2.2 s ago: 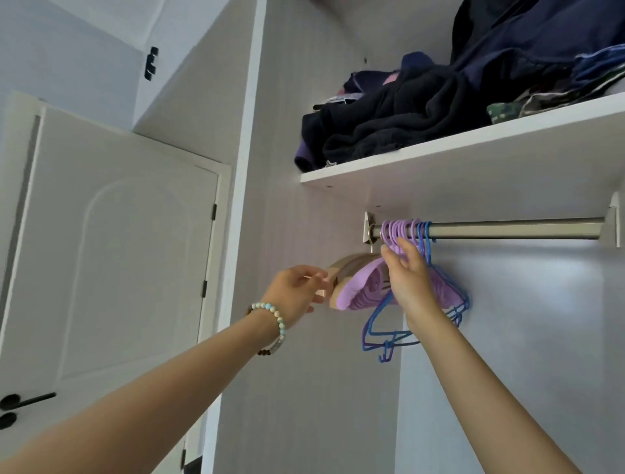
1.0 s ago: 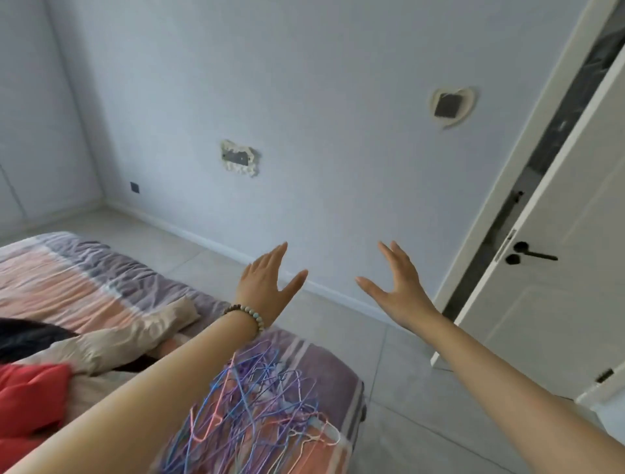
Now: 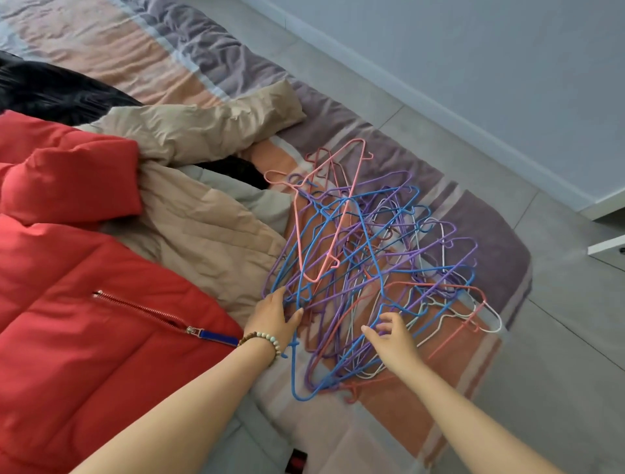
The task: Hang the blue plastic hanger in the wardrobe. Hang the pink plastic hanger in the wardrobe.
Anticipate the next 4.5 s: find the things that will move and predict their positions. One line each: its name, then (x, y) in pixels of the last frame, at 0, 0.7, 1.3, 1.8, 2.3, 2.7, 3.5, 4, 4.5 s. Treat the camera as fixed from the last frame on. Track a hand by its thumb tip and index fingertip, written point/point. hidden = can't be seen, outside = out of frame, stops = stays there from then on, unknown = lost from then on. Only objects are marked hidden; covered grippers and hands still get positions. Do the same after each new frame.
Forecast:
blue hanger: (338, 301) (373, 289) outside hidden hidden hidden hidden hidden hidden
left hand: (301, 305)/(285, 283) (320, 299)/(327, 294) outside unknown
right hand: (362, 327)/(378, 318) (386, 335)/(393, 329) outside unknown

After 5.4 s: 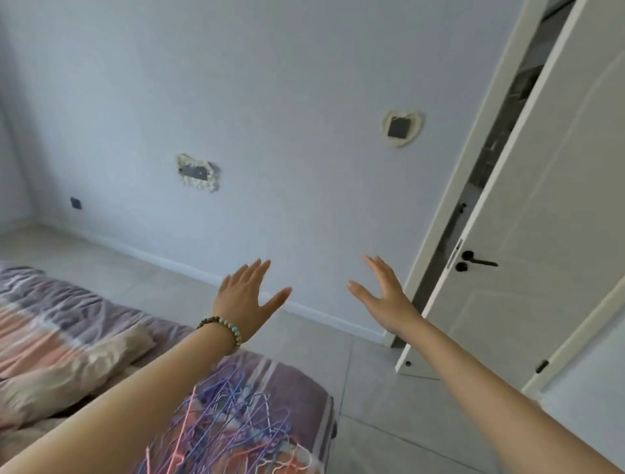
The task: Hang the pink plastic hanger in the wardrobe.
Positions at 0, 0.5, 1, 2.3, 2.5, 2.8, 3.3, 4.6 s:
pink hanger: (174, 438) (174, 438) (174, 438) (305, 272) (401, 251) outside hidden hidden
left hand: (292, 288)/(267, 255) (171, 424)/(153, 404) (170, 446)/(151, 437) (271, 295)/(283, 308) (348, 260)/(357, 280) (570, 235)/(574, 271) unknown
right hand: (348, 279)/(364, 252) (225, 415)/(242, 389) (197, 453)/(210, 432) (291, 328)/(286, 323) (377, 281)/(373, 282) (610, 221)/(576, 227) unknown

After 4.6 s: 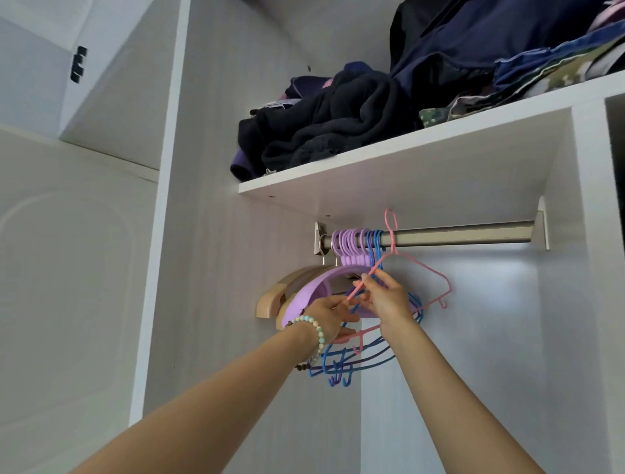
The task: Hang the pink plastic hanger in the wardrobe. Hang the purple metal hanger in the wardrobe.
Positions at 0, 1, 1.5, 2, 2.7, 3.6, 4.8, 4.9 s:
pink hanger: (393, 293) (381, 322) stops
left hand: (349, 300)/(357, 300) (53, 277)/(75, 273) unknown
right hand: (363, 277)/(365, 267) (170, 227)/(187, 215) outside unknown

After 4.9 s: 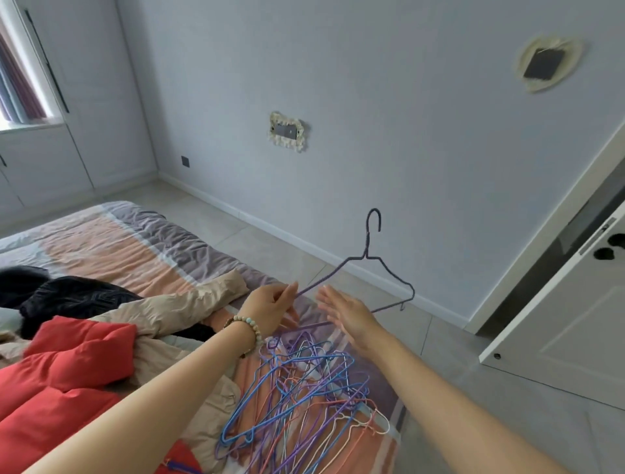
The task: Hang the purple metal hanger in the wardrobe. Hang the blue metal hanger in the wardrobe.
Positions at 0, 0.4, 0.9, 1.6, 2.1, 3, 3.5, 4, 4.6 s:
purple hanger: (353, 291) outside hidden hidden hidden hidden hidden hidden hidden
left hand: (298, 282)/(291, 308) (575, 158)/(564, 210) unknown
right hand: (323, 286)/(315, 289) outside/(589, 161) unknown

